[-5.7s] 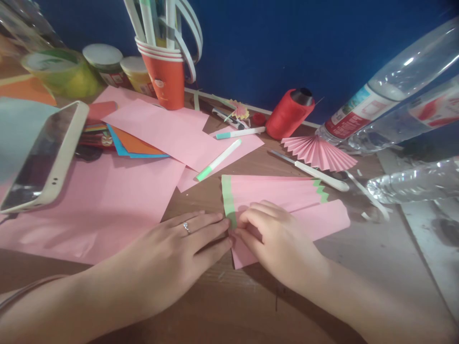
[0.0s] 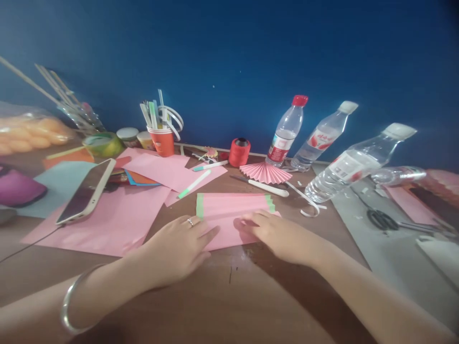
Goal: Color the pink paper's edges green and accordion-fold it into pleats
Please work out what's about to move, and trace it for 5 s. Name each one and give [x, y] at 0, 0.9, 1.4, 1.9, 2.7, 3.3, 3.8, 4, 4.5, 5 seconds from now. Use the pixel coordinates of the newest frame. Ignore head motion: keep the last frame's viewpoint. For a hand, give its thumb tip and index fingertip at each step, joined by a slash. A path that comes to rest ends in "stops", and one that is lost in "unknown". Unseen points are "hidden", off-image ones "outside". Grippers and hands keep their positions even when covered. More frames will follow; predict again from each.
left hand: [206, 247]/[220, 232] [220, 266]/[238, 239] [216, 271]/[238, 242] [178, 275]/[205, 256] [173, 275]/[196, 258] [239, 278]/[263, 244] [235, 292]/[264, 254] [234, 291]/[264, 255] [232, 294]/[264, 255] [236, 299]/[270, 262]
right hand: [267, 233]/[238, 227] [264, 238]/[239, 231] [235, 247]/[244, 234] [241, 246]/[248, 228] [285, 226]/[278, 220] [275, 229]/[258, 225] [265, 230]/[254, 214] [266, 228]/[254, 214] [266, 230]/[255, 214] [263, 242]/[254, 215]

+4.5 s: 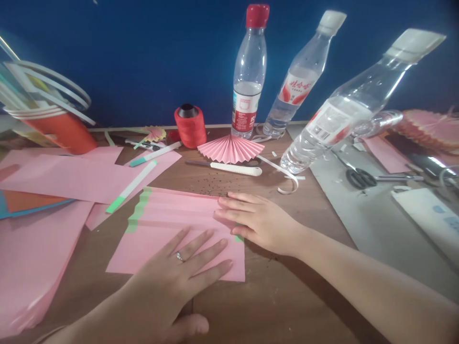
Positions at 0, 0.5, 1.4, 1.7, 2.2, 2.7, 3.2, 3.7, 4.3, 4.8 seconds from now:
pink paper with green edges: [181, 231] [185, 234] [187, 237] [186, 240] [180, 243] [181, 243] [192, 227] [198, 212] [194, 240] [201, 230]
left hand: [200, 323]/[233, 266] [205, 327]/[241, 274] [115, 331]/[148, 284] [84, 322]/[112, 277] [88, 318]/[122, 277] [93, 302]/[122, 279] [161, 268]/[174, 240] [167, 241]/[172, 230] [171, 298]/[175, 296] [175, 286]/[199, 263]
right hand: [234, 231]/[219, 214] [231, 249]/[218, 215] unknown

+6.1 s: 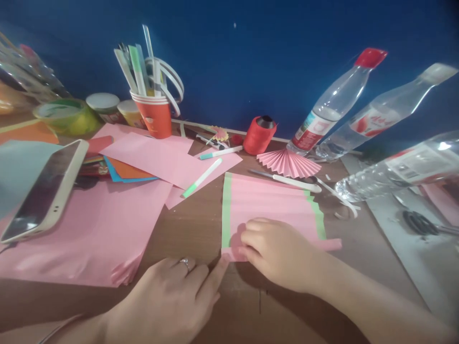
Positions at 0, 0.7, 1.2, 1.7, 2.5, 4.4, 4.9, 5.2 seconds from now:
pink paper with green edges: [273, 214] [271, 212] [270, 211] [270, 211] [271, 212] [262, 214] [263, 214] [271, 213]
left hand: [214, 292]/[229, 261] [215, 286]/[227, 255] [213, 286]/[226, 256] [214, 286]/[226, 255] [219, 278]/[230, 257] unknown
right hand: [246, 245]/[251, 256] [247, 241]/[254, 252] [246, 241]/[253, 252] [247, 241]/[253, 252] [258, 242]/[269, 247] [294, 245]/[314, 244] [296, 241]/[303, 240] [293, 262]/[270, 255]

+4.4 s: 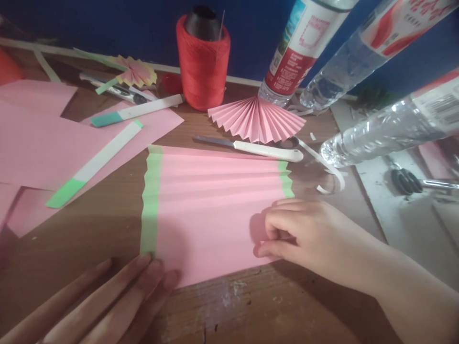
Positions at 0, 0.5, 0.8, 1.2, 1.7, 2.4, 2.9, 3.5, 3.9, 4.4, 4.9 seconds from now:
pink paper with green edges: [217, 208] [218, 208] [224, 211] [227, 213] [227, 220] [228, 225] [229, 221] [229, 224] [209, 225] [194, 230] [197, 232]
right hand: [259, 248]/[286, 244] [262, 243]/[271, 240] [251, 295]/[218, 285] [238, 303]/[200, 285] [240, 301]/[200, 295] [280, 303]/[248, 277] [318, 278]/[302, 263] [329, 283]/[308, 269] [311, 306]/[286, 273] [303, 288]/[279, 270] [305, 290]/[286, 274]

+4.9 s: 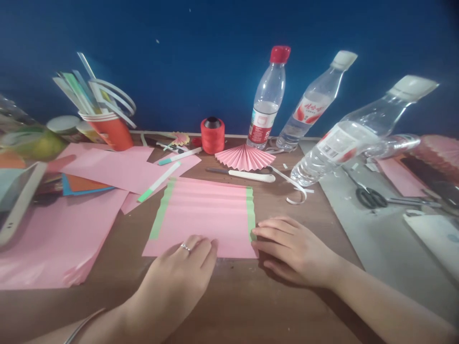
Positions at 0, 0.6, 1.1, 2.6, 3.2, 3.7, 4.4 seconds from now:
left hand: [198, 257]/[218, 244] [185, 255]/[192, 256] [170, 250]/[178, 251] [160, 259]/[175, 234] [181, 268]/[195, 239] [172, 244]/[182, 243] [169, 238]/[182, 235]
right hand: [268, 259]/[256, 247] [231, 258]/[226, 251] [232, 253]/[223, 248] [260, 235]/[246, 243] [233, 245]/[224, 241] [233, 238]/[228, 237] [233, 234]/[225, 232]

